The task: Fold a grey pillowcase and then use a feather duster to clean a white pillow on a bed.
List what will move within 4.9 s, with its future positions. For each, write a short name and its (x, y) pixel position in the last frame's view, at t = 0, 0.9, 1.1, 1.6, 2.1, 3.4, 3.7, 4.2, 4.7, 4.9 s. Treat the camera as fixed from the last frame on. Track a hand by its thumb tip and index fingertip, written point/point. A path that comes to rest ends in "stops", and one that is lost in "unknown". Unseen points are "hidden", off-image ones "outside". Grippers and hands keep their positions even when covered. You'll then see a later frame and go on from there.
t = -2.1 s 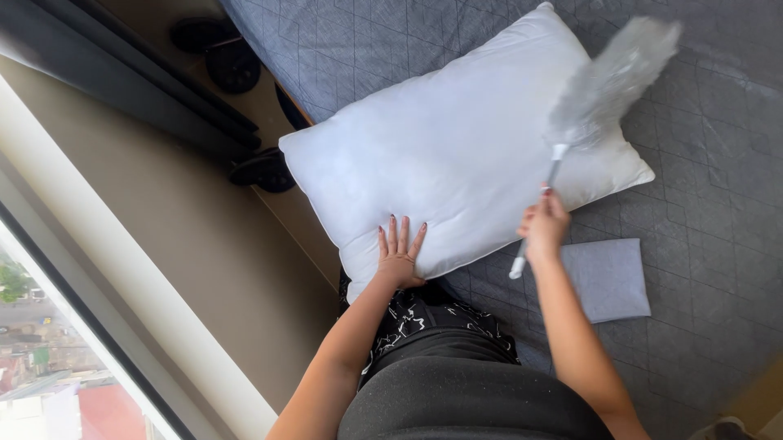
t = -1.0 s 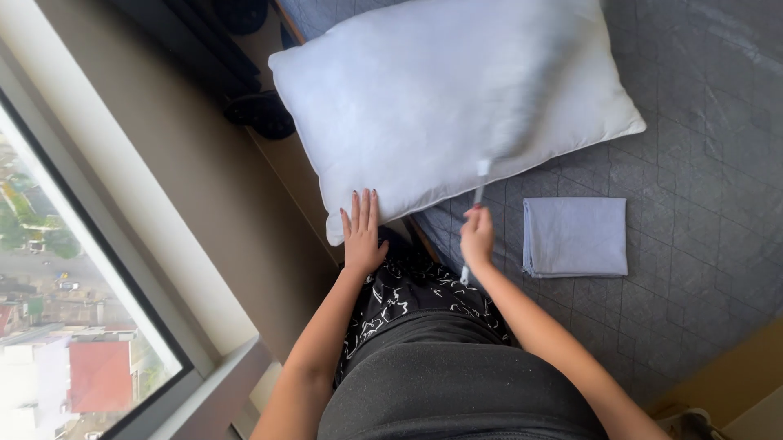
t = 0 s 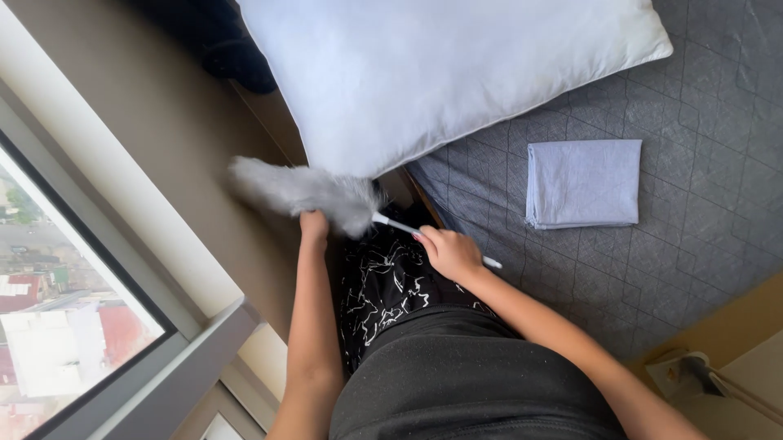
grey feather duster: (340, 202) (425, 92) (513, 85) (339, 142) (351, 69) (303, 135) (316, 109) (335, 128) (389, 79) (480, 73)
left hand: (321, 196)/(330, 198) (337, 143)/(311, 118) (388, 137)/(347, 103) (390, 148)/(353, 114) (354, 129)/(349, 115) (346, 189)/(361, 192) (354, 172)/(369, 176) (353, 198)/(364, 200) (401, 165)/(408, 162) (468, 158)/(467, 143)
right hand: (421, 234)/(425, 236) (476, 196)/(473, 195) (530, 186)/(524, 186) (424, 200)/(421, 203) (381, 174)/(374, 169) (439, 218)/(432, 219) (449, 209)/(441, 209) (451, 214)/(443, 214) (440, 206)/(413, 209) (462, 202)/(444, 209)

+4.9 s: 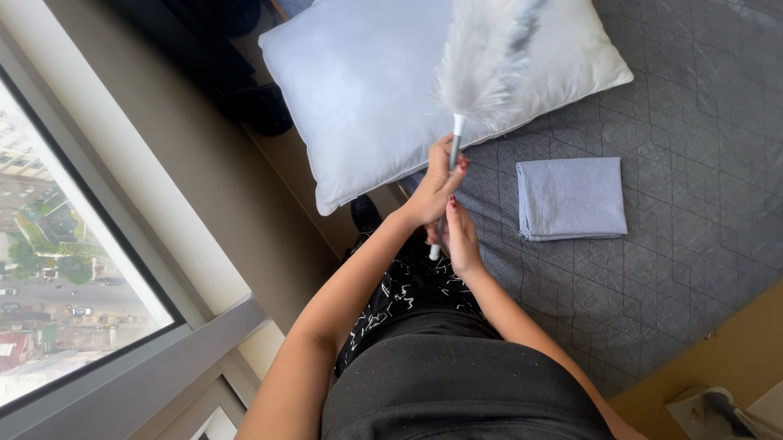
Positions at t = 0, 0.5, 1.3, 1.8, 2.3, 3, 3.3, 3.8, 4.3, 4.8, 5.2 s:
grey feather duster: (467, 86) (394, 80) (432, 109) (635, 121) (433, 106) (392, 64) outside (350, 116) (527, 61) (306, 189) (396, 105)
left hand: (458, 161)/(457, 148) (419, 159)/(417, 142) (426, 152)/(398, 99) (433, 154)/(400, 101) (419, 170)/(396, 136) (433, 161)/(399, 117) (432, 162)/(398, 117) (423, 157)/(394, 126) (403, 158)/(390, 118) (340, 212)/(335, 208) (343, 214)/(349, 222)
right hand: (454, 203)/(437, 211) (427, 197)/(424, 198) (477, 216)/(476, 218) (554, 209)/(545, 208) (501, 206)/(498, 204) (465, 160)/(467, 148) (594, 115)/(597, 103) (444, 192)/(440, 175) (516, 170)/(522, 157) (416, 242)/(408, 226) (437, 216)/(436, 206)

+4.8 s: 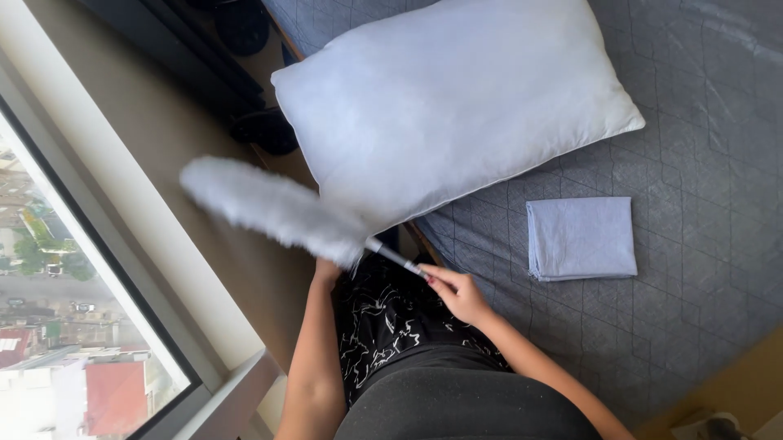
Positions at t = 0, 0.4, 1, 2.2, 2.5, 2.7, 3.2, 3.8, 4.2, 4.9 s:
grey feather duster: (321, 229) (410, 144) (606, 147) (334, 124) (360, 79) (328, 149) (378, 131) (532, 161) (469, 189) (461, 185)
left hand: (353, 241)/(348, 237) (356, 245)/(362, 252) (349, 251)/(357, 256) (359, 256)/(364, 262) (360, 258)/(366, 264) (359, 259)/(365, 264) (351, 257)/(353, 263) (344, 252)/(351, 260) (342, 247)/(325, 236) (427, 193)/(382, 155)
right hand: (431, 280)/(422, 264) (451, 254)/(450, 243) (561, 241)/(553, 238) (425, 157)/(418, 145) (421, 142)/(414, 133) (417, 200)/(413, 189) (422, 225)/(422, 219) (503, 265)/(503, 258) (513, 283)/(514, 274) (522, 286)/(520, 280)

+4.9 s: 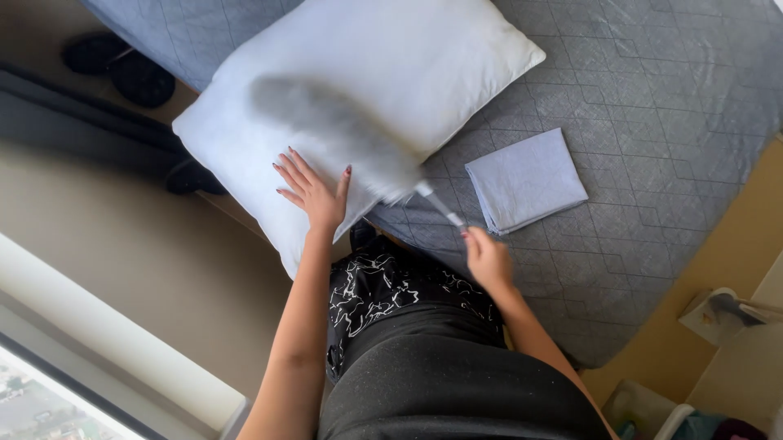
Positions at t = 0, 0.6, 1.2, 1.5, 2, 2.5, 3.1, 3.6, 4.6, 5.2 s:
grey feather duster: (379, 159) (310, 154) (449, 73) (433, 80) (309, 106) (346, 23) (456, 47) (362, 181) (535, 105) (335, 148)
left hand: (348, 177)/(290, 154) (345, 176)/(288, 156) (347, 182)/(292, 162) (347, 180)/(292, 164) (349, 183)/(296, 167) (350, 186)/(299, 168) (329, 183)/(285, 157) (314, 217)/(268, 208) (292, 240)/(309, 249) (296, 244)/(312, 253)
right hand: (467, 235)/(464, 230) (409, 226)/(421, 240) (469, 176)/(471, 191) (493, 172)/(499, 185) (421, 149)/(431, 160) (413, 104)/(421, 120) (459, 147)/(459, 170) (443, 233)/(453, 243) (509, 184)/(497, 205) (436, 187)/(445, 195)

